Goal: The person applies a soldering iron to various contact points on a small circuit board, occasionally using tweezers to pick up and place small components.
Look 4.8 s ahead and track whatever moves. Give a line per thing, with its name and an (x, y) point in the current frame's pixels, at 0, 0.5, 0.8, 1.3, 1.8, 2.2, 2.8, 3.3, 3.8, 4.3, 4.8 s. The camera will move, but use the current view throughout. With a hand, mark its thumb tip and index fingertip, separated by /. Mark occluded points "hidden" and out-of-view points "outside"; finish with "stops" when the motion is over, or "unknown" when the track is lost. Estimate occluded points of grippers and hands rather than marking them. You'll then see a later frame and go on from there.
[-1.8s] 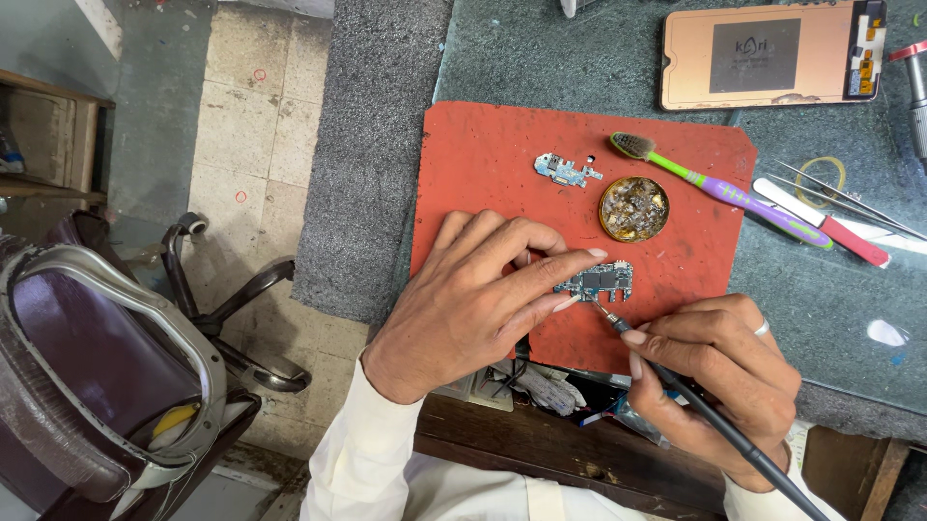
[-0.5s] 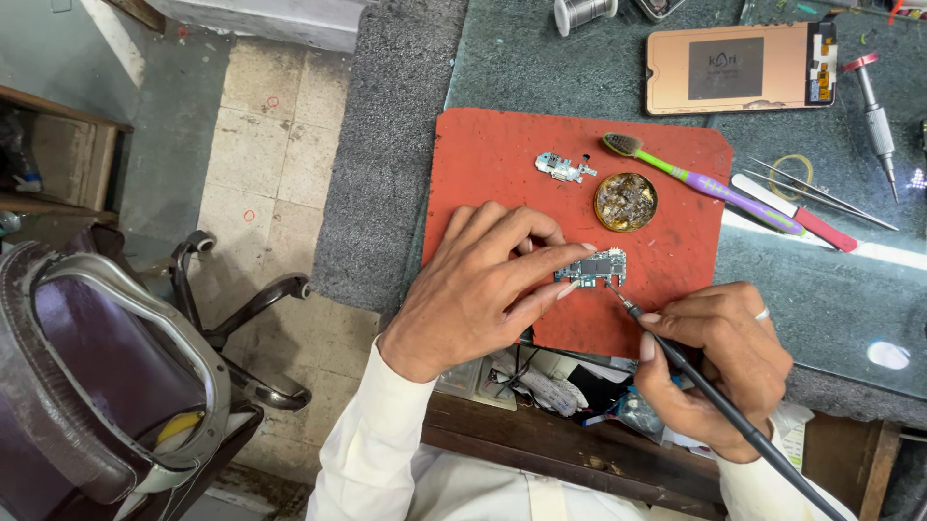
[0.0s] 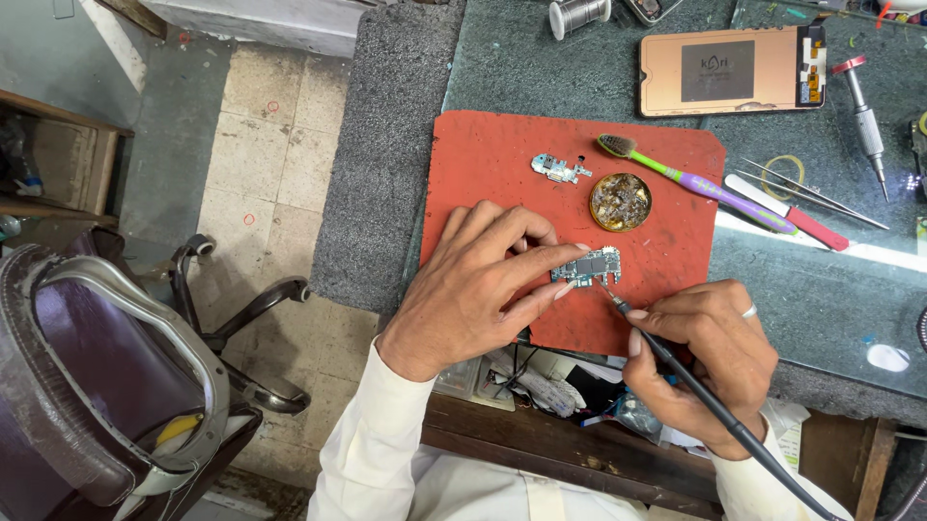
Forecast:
right hand: (638, 329)/(645, 323) (636, 328)/(643, 321) (635, 328)/(642, 320) (637, 329)/(643, 321) (639, 328)/(646, 319) (638, 329)/(645, 320) (650, 333)/(658, 324) (653, 329)/(666, 327) (647, 329)/(654, 321) stops

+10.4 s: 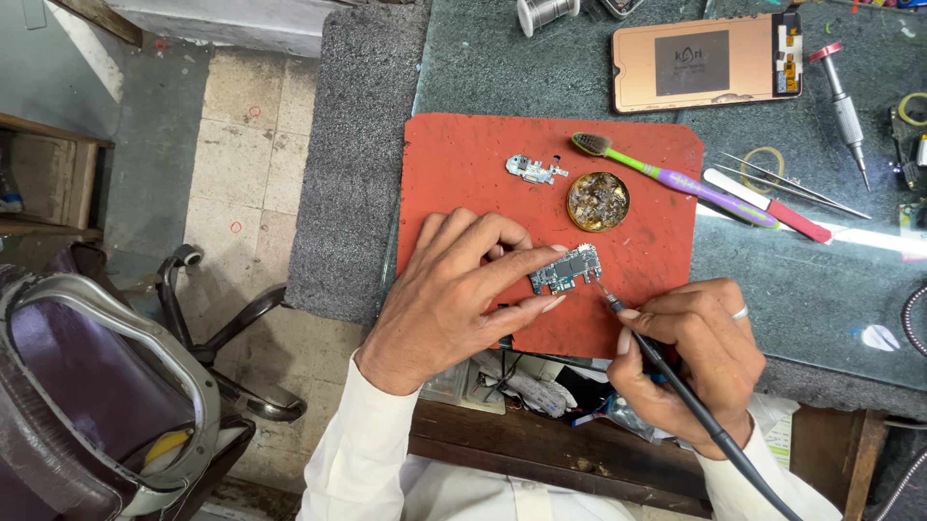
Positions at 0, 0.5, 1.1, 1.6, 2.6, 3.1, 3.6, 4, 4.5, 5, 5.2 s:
right hand: (629, 331)/(635, 325) (630, 329)/(634, 321) (640, 323)/(650, 319) (638, 322)/(647, 315) (637, 319)/(645, 313) stops

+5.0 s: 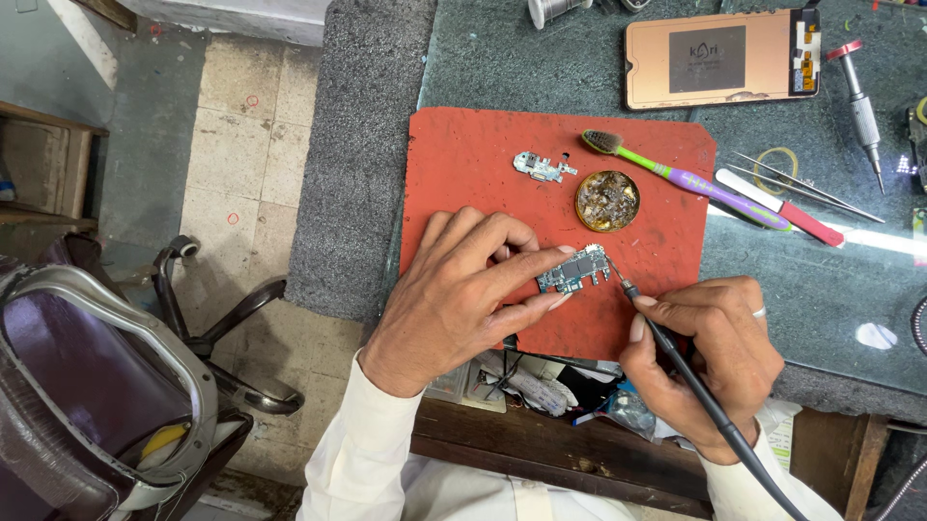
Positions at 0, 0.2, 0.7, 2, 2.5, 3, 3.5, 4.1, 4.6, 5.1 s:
black soldering iron: (698, 386) (698, 385) (697, 386) (712, 392) (710, 386) (702, 387) (711, 381) (710, 391) (711, 389) (719, 351)
small dark green circuit board with black chips: (574, 268) (575, 267) (574, 269) (576, 270) (574, 269) (572, 271) (572, 271) (573, 282) (541, 302) (541, 295)
left hand: (557, 308)/(567, 254) (556, 307)/(568, 253) (557, 309)/(568, 254) (556, 307)/(565, 257) (558, 314)/(566, 253) (559, 318)/(568, 250) (557, 318)/(566, 253) (548, 315)/(569, 259) (553, 305)/(559, 230) (548, 338)/(539, 258)
right hand: (640, 317)/(651, 308) (640, 318)/(653, 307) (642, 317)/(651, 308) (662, 325)/(679, 319) (667, 316)/(688, 309) (658, 317)/(674, 302) (673, 317)/(683, 301) (664, 316)/(681, 301) (664, 315)/(682, 298) (658, 278)/(678, 259)

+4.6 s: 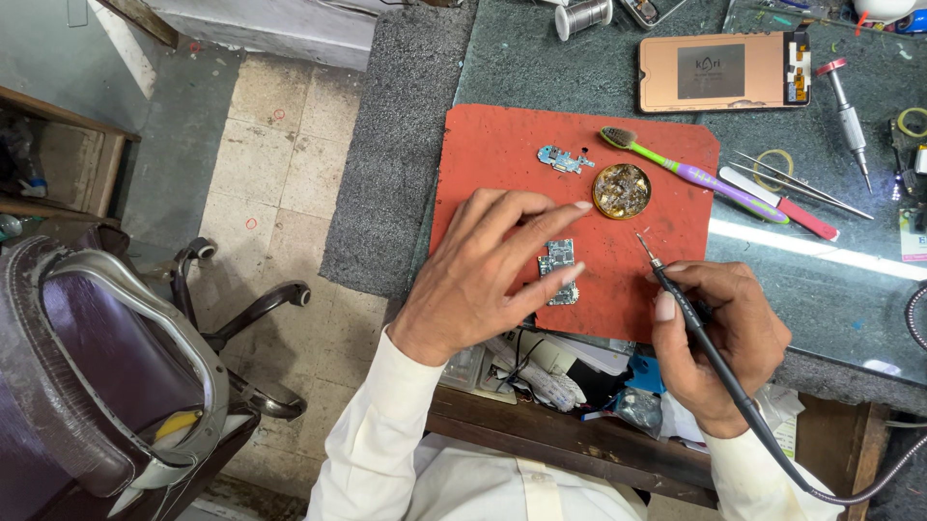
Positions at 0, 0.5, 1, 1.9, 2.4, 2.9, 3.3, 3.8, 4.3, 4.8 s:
black soldering iron: (713, 356) (720, 319) (701, 306) (650, 344) stops
left hand: (569, 276)/(578, 204) (564, 308)/(558, 233) (559, 306)/(555, 235) stops
right hand: (669, 290)/(685, 274) (664, 255)/(682, 239) (645, 250)/(656, 235) (611, 297)/(619, 279) (607, 295)/(615, 278) (607, 290)/(618, 273) (611, 298)/(618, 280) stops

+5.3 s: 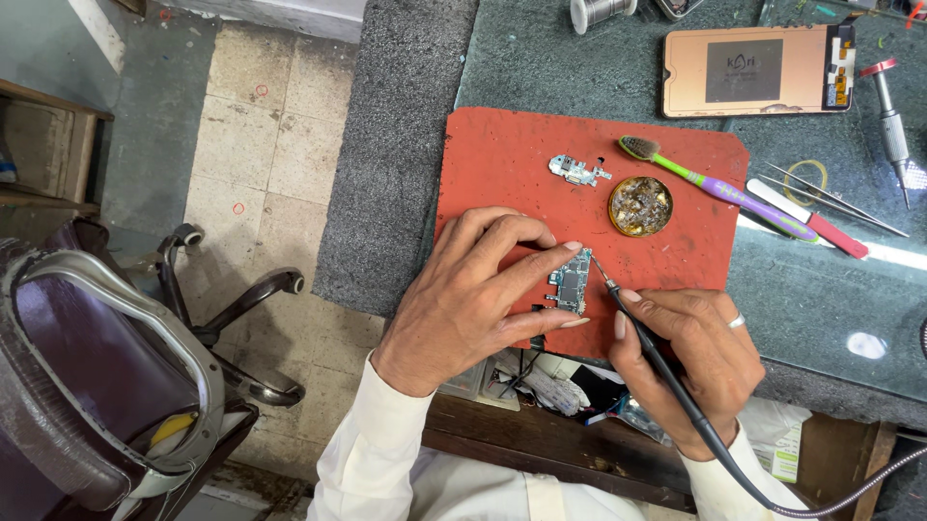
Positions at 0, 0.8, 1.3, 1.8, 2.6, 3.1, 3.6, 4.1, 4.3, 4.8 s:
left hand: (568, 325)/(568, 250) (568, 326)/(569, 251) (570, 326)/(571, 251) (572, 324)/(572, 249) (568, 324)/(586, 239) stops

